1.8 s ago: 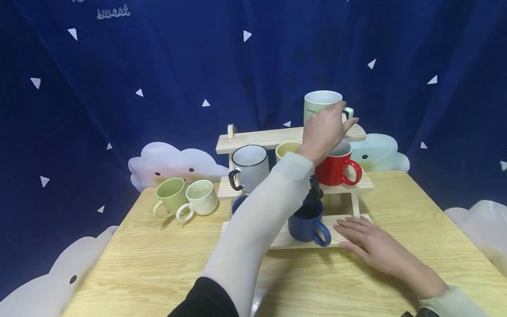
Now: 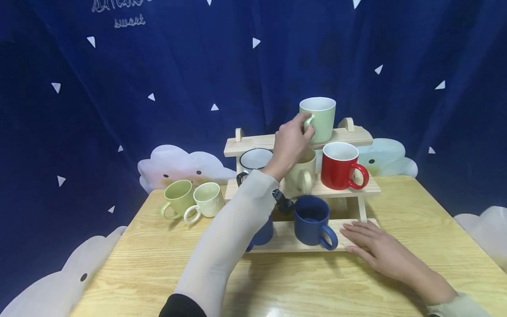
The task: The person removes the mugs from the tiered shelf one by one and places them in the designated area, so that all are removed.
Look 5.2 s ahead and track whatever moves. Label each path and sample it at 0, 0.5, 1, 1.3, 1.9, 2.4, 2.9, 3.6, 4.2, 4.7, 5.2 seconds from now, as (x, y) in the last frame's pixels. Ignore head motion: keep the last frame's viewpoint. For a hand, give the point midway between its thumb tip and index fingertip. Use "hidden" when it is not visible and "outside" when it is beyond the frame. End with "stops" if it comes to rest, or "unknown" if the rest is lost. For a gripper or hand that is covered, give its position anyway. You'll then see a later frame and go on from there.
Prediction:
pale green mug with white interior: (318, 120) (315, 121) (311, 122) (310, 123) (290, 115) (263, 113) (230, 119) (188, 135) (157, 156) (139, 179) (139, 194)
left hand: (313, 119) (305, 119) (297, 120) (296, 119) (274, 114) (246, 115) (212, 122) (169, 140) (140, 163) (122, 188) (125, 203)

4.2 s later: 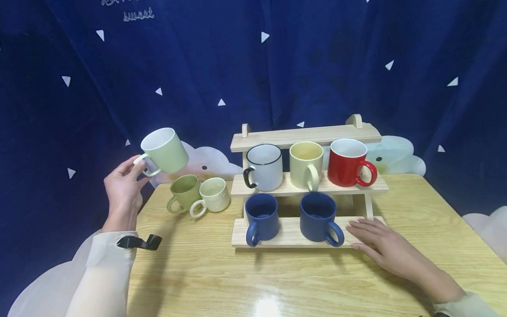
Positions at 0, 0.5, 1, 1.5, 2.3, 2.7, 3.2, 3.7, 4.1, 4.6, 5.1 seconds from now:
pale green mug with white interior: (165, 151) (146, 173) (147, 187) (153, 193) (161, 199) stops
left hand: (148, 158) (130, 182) (132, 197) (139, 203) (148, 207) (150, 204) (146, 205) (146, 207) (142, 208) (143, 210) (140, 203)

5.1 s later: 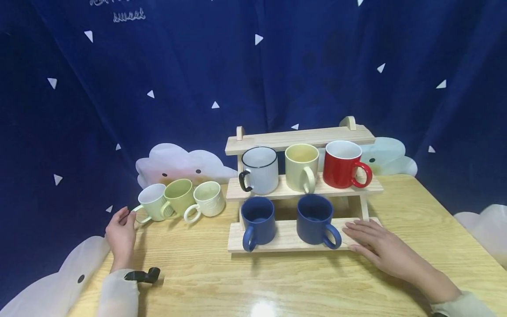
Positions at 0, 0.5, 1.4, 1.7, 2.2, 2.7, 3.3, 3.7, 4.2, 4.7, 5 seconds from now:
left hand: (132, 209) (144, 195) (193, 176) (211, 179) (231, 182) (245, 178) (248, 175) (244, 174) (245, 174) (243, 173) (236, 171)

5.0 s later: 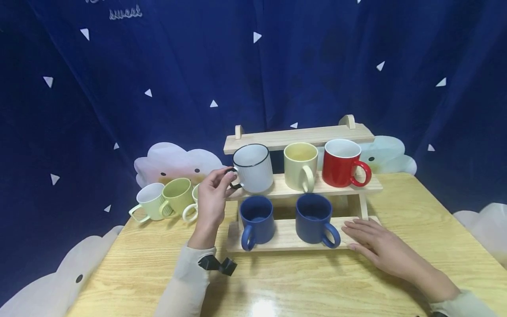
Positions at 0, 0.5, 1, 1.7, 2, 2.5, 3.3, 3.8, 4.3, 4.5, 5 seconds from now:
white ribbed mug with black rim: (253, 168) (232, 169) (209, 176) (195, 187) (196, 192) (202, 203) (207, 218) (205, 219) stops
left hand: (235, 171) (211, 174) (188, 182) (174, 193) (175, 198) (182, 208) (190, 224) stops

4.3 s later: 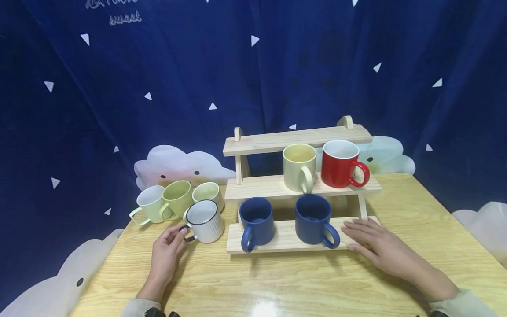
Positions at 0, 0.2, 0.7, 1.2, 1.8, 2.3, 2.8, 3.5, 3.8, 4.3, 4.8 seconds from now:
left hand: (188, 227) (189, 227) (189, 225) (181, 215) (204, 204) (234, 194) (270, 191) (299, 184) (307, 184) (315, 185) (310, 182)

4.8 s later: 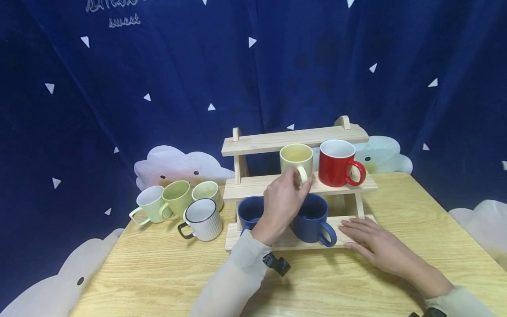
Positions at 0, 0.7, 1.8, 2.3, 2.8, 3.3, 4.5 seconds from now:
pale yellow mug: (296, 164) (290, 169) (275, 167) (250, 161) (219, 164) (192, 175) (157, 201)
left hand: (307, 182) (285, 178) (261, 174) (235, 171) (203, 175) (177, 187) (143, 215)

